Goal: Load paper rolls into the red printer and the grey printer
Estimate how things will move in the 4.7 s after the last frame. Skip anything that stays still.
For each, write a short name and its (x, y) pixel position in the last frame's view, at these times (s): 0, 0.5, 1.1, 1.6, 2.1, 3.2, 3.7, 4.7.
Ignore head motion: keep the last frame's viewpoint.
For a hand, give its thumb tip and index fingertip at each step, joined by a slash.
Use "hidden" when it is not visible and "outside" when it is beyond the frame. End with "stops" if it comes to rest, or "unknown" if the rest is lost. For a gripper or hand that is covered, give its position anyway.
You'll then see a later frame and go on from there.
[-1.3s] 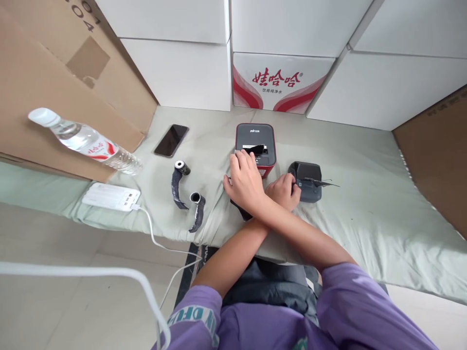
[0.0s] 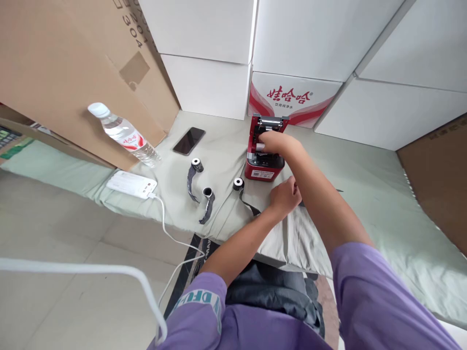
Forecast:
paper roll with black tail: (196, 165) (196, 165) (196, 165) (197, 162) (273, 129) (262, 150) (265, 151) hidden
white paper roll with dark tail: (261, 148) (218, 145) hidden hidden (216, 164) stops
right hand: (267, 152)/(262, 151) (215, 149)/(214, 144) (202, 159)/(196, 154) (200, 163)/(191, 162) (260, 121)/(254, 125) (265, 150)/(259, 146) (271, 118)/(267, 122) (267, 147)/(273, 139)

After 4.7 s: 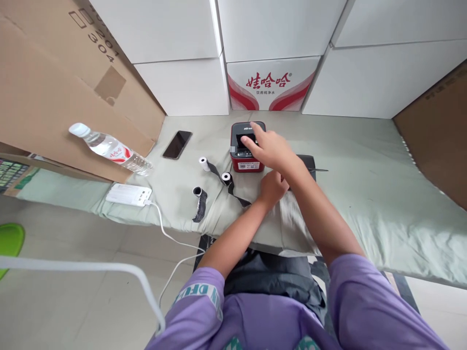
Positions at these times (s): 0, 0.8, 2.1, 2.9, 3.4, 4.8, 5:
black-wrapped paper roll: hidden hidden (302, 159) (301, 162) (214, 151) (186, 174) (186, 174)
left hand: (286, 177)/(287, 176) (281, 174)/(285, 169) stops
right hand: (244, 138)/(252, 129) (318, 153)/(311, 152) (306, 165)/(304, 162) (302, 168)/(303, 158) (214, 156)/(205, 151) (206, 199)/(202, 199) (208, 197)/(199, 199)

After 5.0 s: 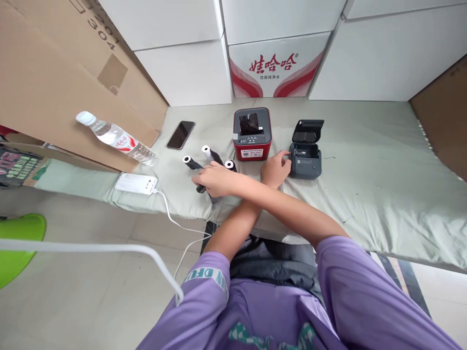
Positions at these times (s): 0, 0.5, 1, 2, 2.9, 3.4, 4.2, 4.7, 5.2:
red printer: (252, 134) (252, 134) (252, 134) (252, 134) (252, 134) (252, 134) (252, 129) (255, 127) (251, 123)
thin roll with crumpled black tail: (202, 186) (307, 141) (305, 154) hidden hidden hidden hidden hidden hidden
right hand: (211, 183)/(202, 186) (313, 145)/(306, 137) (309, 150)/(302, 149) (306, 158)/(295, 151) (318, 156)/(303, 148) (305, 136)/(292, 136) (235, 145)/(232, 148) (231, 145)/(229, 152) (257, 108)/(252, 112)

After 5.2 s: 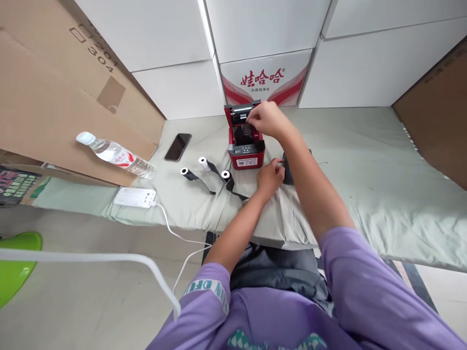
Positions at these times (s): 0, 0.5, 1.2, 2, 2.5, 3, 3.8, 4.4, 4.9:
paper roll with black tail: (246, 134) (244, 135) (176, 159) (183, 193) stops
paper roll with black tail: (227, 177) (227, 177) (227, 177) (224, 176) (232, 167) (230, 138) (244, 137) (244, 142) (245, 142)
right hand: (248, 120)/(244, 124) (246, 142)/(245, 139) (171, 169)/(168, 164) (228, 176)/(225, 175) (229, 173)/(229, 167) (236, 134)/(236, 136) (247, 134)/(243, 134) (245, 138)/(241, 135) (245, 138)/(241, 135)

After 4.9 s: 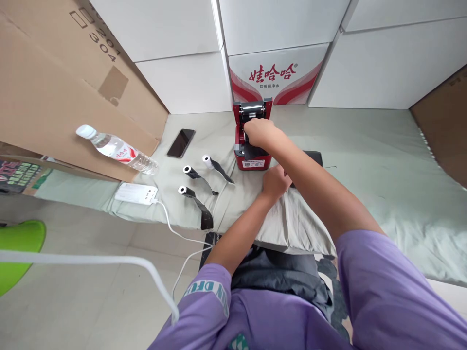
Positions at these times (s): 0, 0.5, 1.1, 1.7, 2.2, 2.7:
left hand: (289, 173)/(287, 177) (287, 176)/(286, 178) (288, 170)/(291, 169) (271, 160)/(273, 165) (240, 139)/(236, 133) (238, 138)/(234, 131)
right hand: (252, 137)/(247, 134) (252, 140)/(248, 134) (247, 97)/(249, 105) (258, 128)/(254, 124) (266, 134)/(266, 118) unknown

